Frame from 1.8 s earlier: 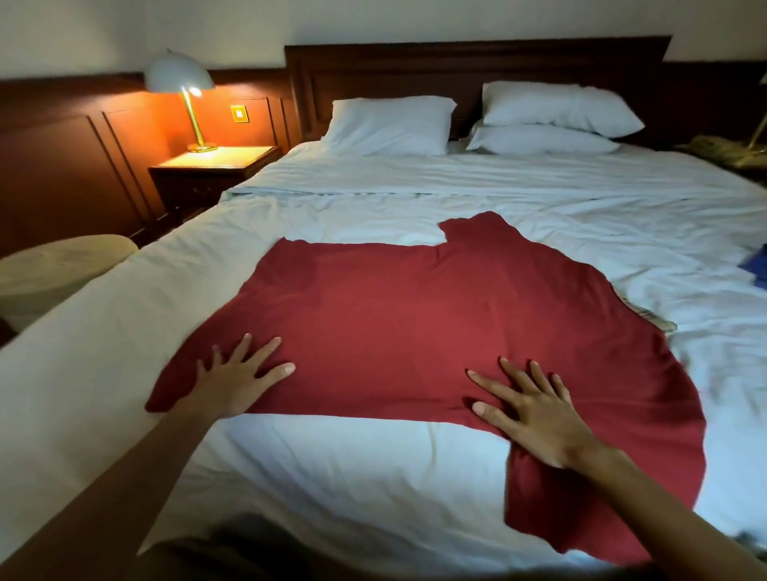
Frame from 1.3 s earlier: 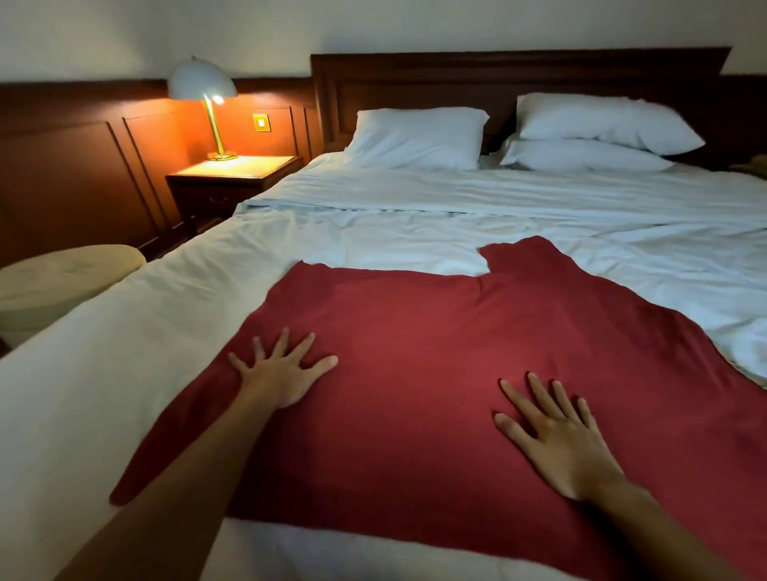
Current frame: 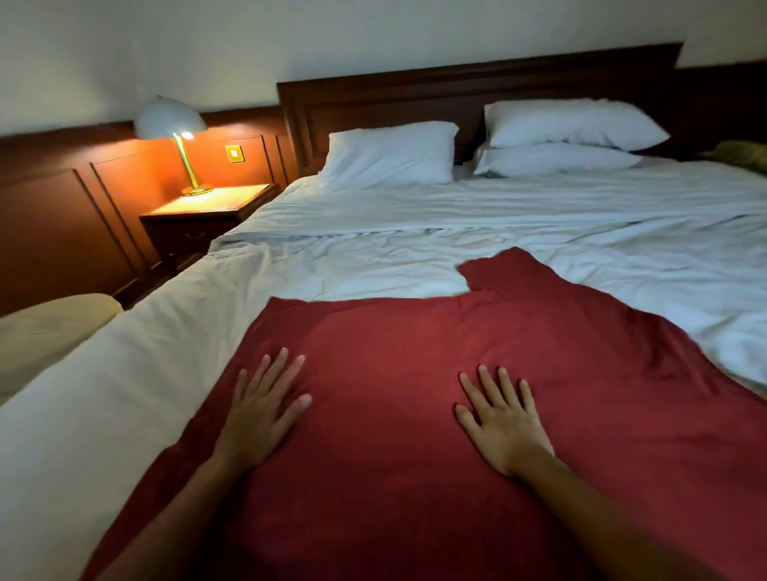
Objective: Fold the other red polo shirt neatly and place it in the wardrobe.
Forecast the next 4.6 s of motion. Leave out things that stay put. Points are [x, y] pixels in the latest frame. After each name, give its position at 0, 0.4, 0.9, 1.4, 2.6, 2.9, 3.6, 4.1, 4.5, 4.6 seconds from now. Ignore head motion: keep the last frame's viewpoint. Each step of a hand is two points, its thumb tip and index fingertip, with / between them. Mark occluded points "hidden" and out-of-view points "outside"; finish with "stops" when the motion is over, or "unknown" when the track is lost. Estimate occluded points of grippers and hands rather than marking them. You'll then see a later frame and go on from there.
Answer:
red polo shirt: [437, 419] [437, 419] [508, 452] [497, 403] [466, 383] [463, 382] [452, 374] [475, 374] [466, 373] [459, 372]
left hand: [305, 400]/[301, 361] [320, 502]/[320, 437] outside/[461, 547] [224, 435]/[259, 416] [201, 389]/[195, 390] [189, 405]/[181, 412] [551, 415]/[517, 395] [586, 355]/[580, 340] [548, 357]/[540, 343] [539, 349]/[533, 335]
right hand: [460, 402]/[466, 368] [492, 533]/[479, 450] outside/[593, 568] [742, 422]/[757, 446] [553, 385]/[549, 374] [546, 368]/[547, 357] [720, 432]/[764, 454] [716, 395]/[700, 360] [674, 395]/[665, 364] [677, 380]/[665, 356]

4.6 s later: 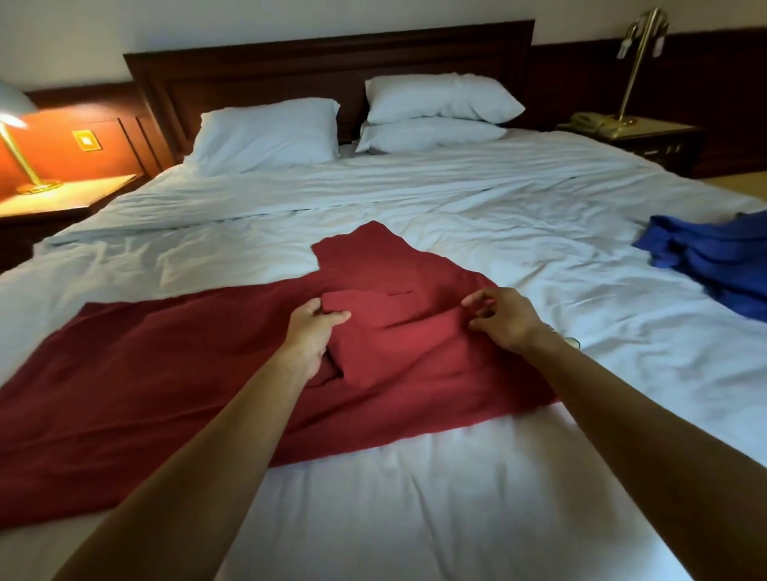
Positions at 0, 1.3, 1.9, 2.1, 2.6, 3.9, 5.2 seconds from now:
red polo shirt: [288, 356] [285, 353] [272, 357] [272, 347] [285, 352] [290, 355] [260, 367]
left hand: [354, 320]/[349, 306] [331, 384]/[321, 376] [348, 340]/[349, 326] [322, 377]/[344, 371] [362, 342]/[372, 364] [378, 404]/[363, 356] outside/[3, 410]
right hand: [474, 330]/[466, 309] [498, 384]/[505, 338] [480, 343]/[458, 308] [530, 358]/[499, 334] [450, 324]/[466, 349] [469, 379]/[469, 336] [397, 393]/[389, 346]

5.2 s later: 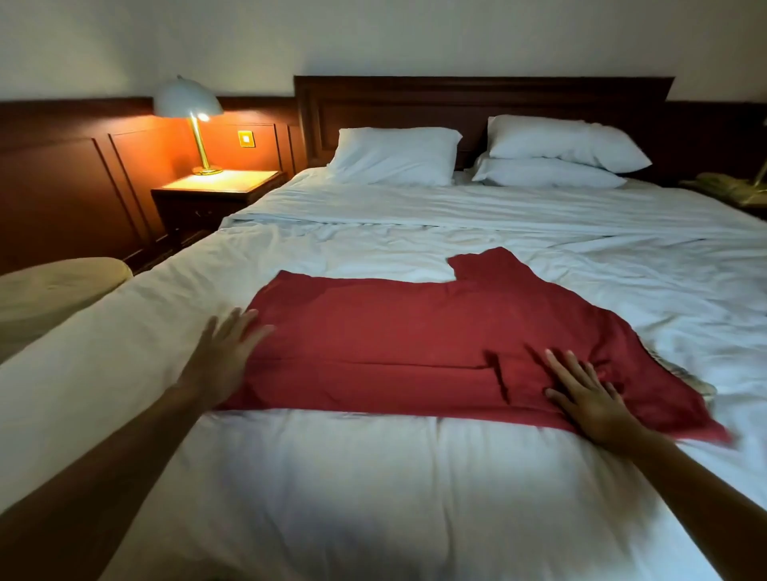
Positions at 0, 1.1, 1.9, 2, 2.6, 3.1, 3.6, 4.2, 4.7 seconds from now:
red polo shirt: [441, 345] [453, 351] [464, 430] [463, 428] [425, 418] [418, 402] [427, 415] [435, 440] [436, 445]
left hand: [235, 366]/[263, 333] [245, 396]/[287, 372] [227, 434]/[245, 417] [294, 427]/[296, 401] [360, 374]/[347, 344] [350, 330]/[345, 303] [292, 338]/[307, 327] [235, 372]/[260, 361] [244, 390]/[216, 388]
right hand: [546, 391]/[543, 353] [613, 427]/[578, 390] [676, 490]/[633, 479] [629, 450]/[599, 430] [500, 383]/[497, 360] [458, 330]/[460, 321] [544, 335]/[547, 318] [609, 414]/[604, 399] [569, 419]/[592, 432]

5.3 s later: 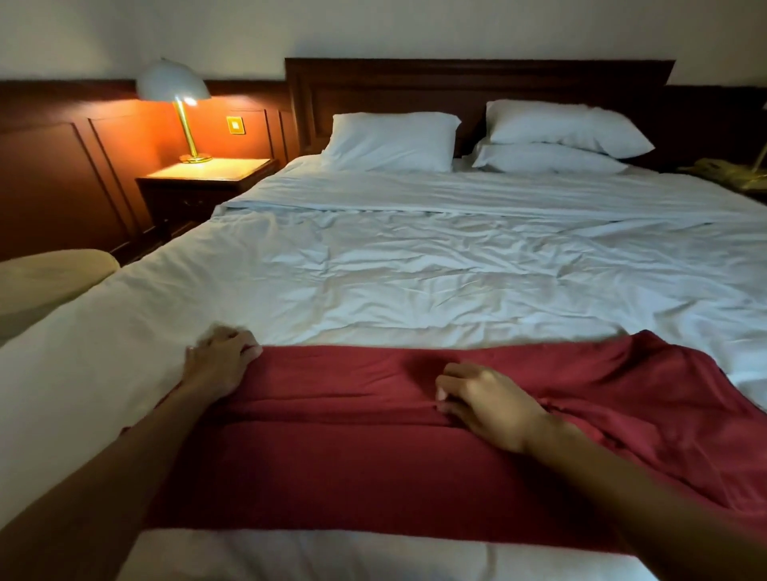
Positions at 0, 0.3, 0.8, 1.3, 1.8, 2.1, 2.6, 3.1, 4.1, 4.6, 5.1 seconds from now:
red polo shirt: [437, 437] [417, 436] [407, 437] [421, 439] [461, 435] [458, 442] [479, 442] [483, 440] [510, 439] [491, 440] [488, 439]
left hand: [258, 349]/[254, 349] [261, 335]/[253, 336] [239, 338]/[228, 343] [365, 398]/[351, 353] [357, 365]/[345, 343] [491, 384]/[462, 350] [545, 365]/[523, 345] [544, 343]/[527, 348] [548, 316]/[547, 325] [590, 376]/[587, 376] [573, 352]/[561, 346]
right hand: [439, 408]/[441, 404] [412, 386]/[416, 391] [415, 340]/[420, 344] [418, 384]/[431, 348] [490, 364]/[481, 354] [577, 376]/[573, 351] [598, 353]/[598, 344] [612, 338]/[613, 337] [668, 351]/[647, 363] [628, 355]/[628, 367] [637, 354]/[630, 358]

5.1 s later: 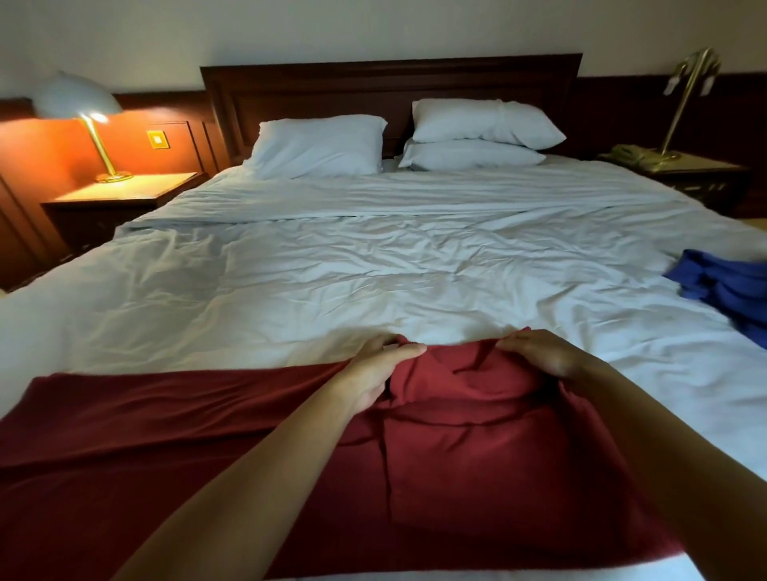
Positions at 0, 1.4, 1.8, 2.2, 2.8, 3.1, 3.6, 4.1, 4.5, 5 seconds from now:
red polo shirt: [348, 455] [345, 460] [342, 459] [326, 456] [274, 460] [268, 460] [267, 461] [282, 460] [283, 465] [330, 450]
left hand: [427, 354]/[421, 348] [419, 378]/[425, 361] [384, 376]/[389, 353] [256, 387]/[263, 360] [156, 393]/[153, 388] [144, 365]/[140, 369] [83, 403]/[67, 393] [10, 428]/[5, 394] outside/[8, 442] [25, 435]/[30, 385]
right hand: [496, 348]/[493, 352] [503, 362]/[499, 333] [467, 372]/[483, 343] [369, 385]/[374, 349] [251, 431]/[258, 397] [250, 431]/[258, 396] [252, 421]/[278, 406] [158, 473]/[211, 413] [148, 482]/[192, 415] [195, 441]/[218, 398]

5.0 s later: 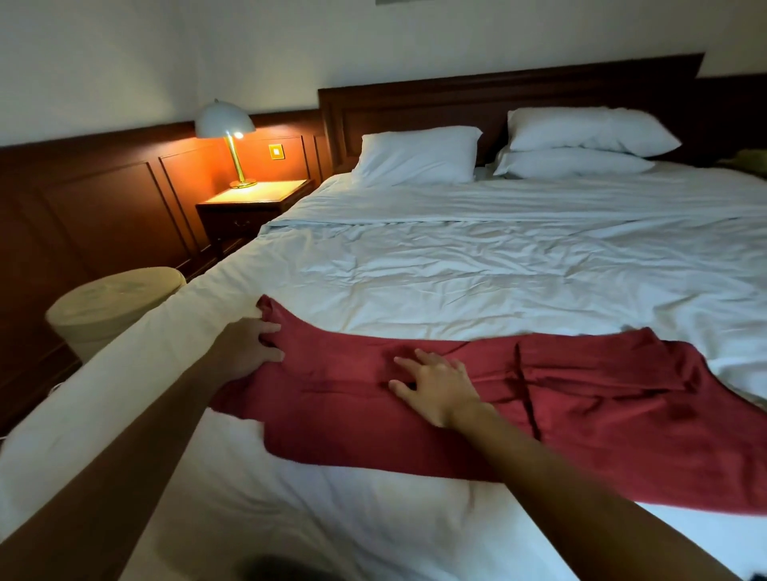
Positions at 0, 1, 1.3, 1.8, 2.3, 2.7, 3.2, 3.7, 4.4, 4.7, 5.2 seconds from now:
red polo shirt: [485, 401] [561, 413] [567, 412] [569, 416] [562, 415] [565, 417] [564, 415] [564, 418] [561, 418] [552, 412] [541, 412]
left hand: [285, 360]/[278, 330] [477, 401]/[464, 361] [486, 454]/[483, 392] [429, 453]/[437, 446] [437, 352]/[421, 330] [441, 359]/[424, 336] [431, 352]/[421, 330] [433, 351]/[421, 332] [437, 370]/[429, 351] stops
right hand: [391, 380]/[395, 354] [574, 398]/[574, 385] [515, 420]/[522, 395] [534, 455]/[535, 435] [477, 350]/[486, 339] [509, 355]/[502, 345] [483, 326]/[490, 334] [484, 322]/[493, 316] [537, 360]/[544, 341] [680, 368]/[726, 365] [638, 383]/[636, 372]

